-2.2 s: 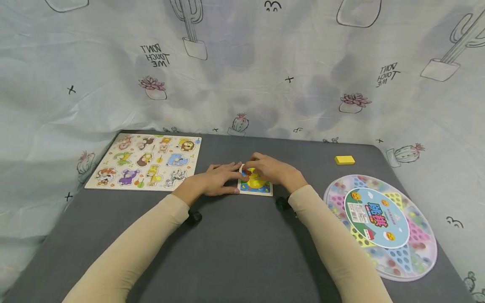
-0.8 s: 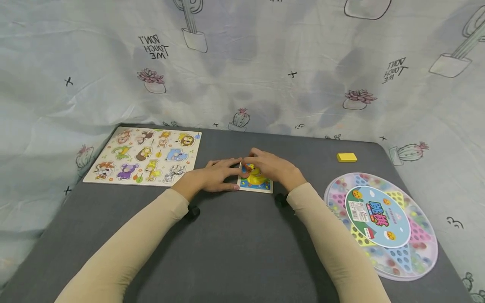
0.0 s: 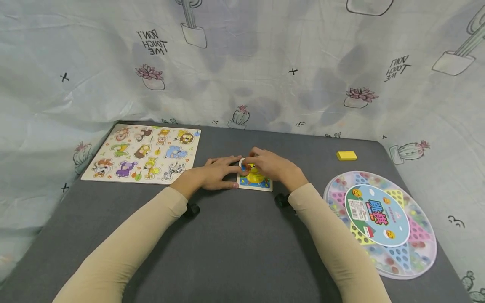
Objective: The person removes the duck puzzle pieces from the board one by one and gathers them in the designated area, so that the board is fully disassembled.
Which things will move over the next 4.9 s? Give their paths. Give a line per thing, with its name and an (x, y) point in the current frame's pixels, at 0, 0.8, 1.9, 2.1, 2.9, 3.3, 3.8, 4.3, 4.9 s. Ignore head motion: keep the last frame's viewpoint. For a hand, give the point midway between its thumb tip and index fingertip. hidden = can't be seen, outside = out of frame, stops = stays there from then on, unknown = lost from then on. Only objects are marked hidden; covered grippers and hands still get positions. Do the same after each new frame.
blue jigsaw piece with orange duck beak: (246, 166) (246, 165) (249, 162) (250, 160) (267, 158) (277, 161) (279, 166) (282, 171) (281, 172)
right hand: (246, 168) (243, 166) (246, 161) (248, 159) (264, 155) (273, 157) (279, 162) (281, 168) (279, 169)

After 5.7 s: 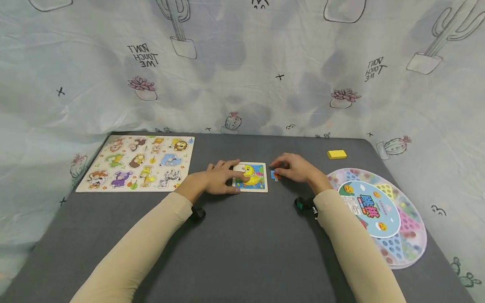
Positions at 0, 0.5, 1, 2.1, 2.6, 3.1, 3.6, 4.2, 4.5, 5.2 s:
yellow duck-head jigsaw piece: (249, 168) (249, 168) (249, 168) (249, 168) (249, 168) (248, 167) (249, 166) (253, 163) (256, 160) (262, 159)
right hand: (271, 170) (263, 165) (253, 162) (243, 168) (243, 170) (242, 168) (243, 168) (250, 162) (253, 160) (260, 158)

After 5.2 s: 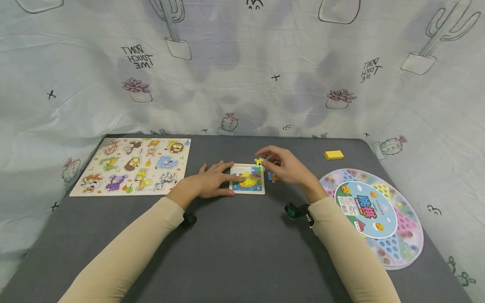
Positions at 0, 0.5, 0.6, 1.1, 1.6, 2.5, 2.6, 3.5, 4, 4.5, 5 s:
yellow duck-head jigsaw piece: (259, 162) (270, 163) (273, 163) (282, 166) (285, 174) (284, 177) stops
right hand: (257, 160) (270, 163) (271, 163) (280, 163) (284, 171) (282, 175) (281, 174) (280, 170) (267, 167) (257, 167) (252, 169)

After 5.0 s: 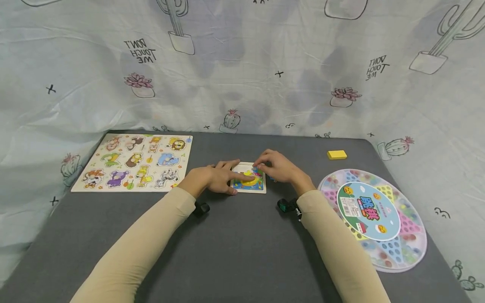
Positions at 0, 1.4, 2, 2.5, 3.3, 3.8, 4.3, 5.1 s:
blue corner jigsaw piece with green patch: (258, 169) (258, 169) (260, 165) (267, 166) (285, 170) (297, 173) (301, 176) (300, 176)
right hand: (254, 168) (256, 171) (257, 164) (265, 164) (283, 169) (296, 173) (301, 175) (300, 175)

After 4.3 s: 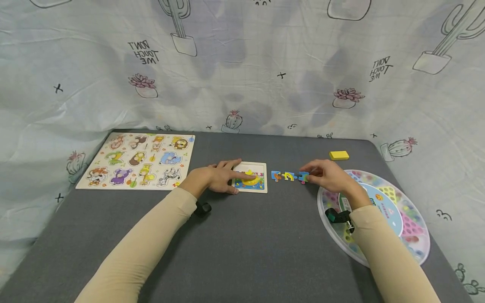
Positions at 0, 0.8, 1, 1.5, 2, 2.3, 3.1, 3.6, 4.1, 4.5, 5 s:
right hand: (303, 175) (302, 176) (302, 176) (302, 177) (294, 171) (280, 168) (249, 167) (242, 169) (240, 170) (239, 172) (237, 174)

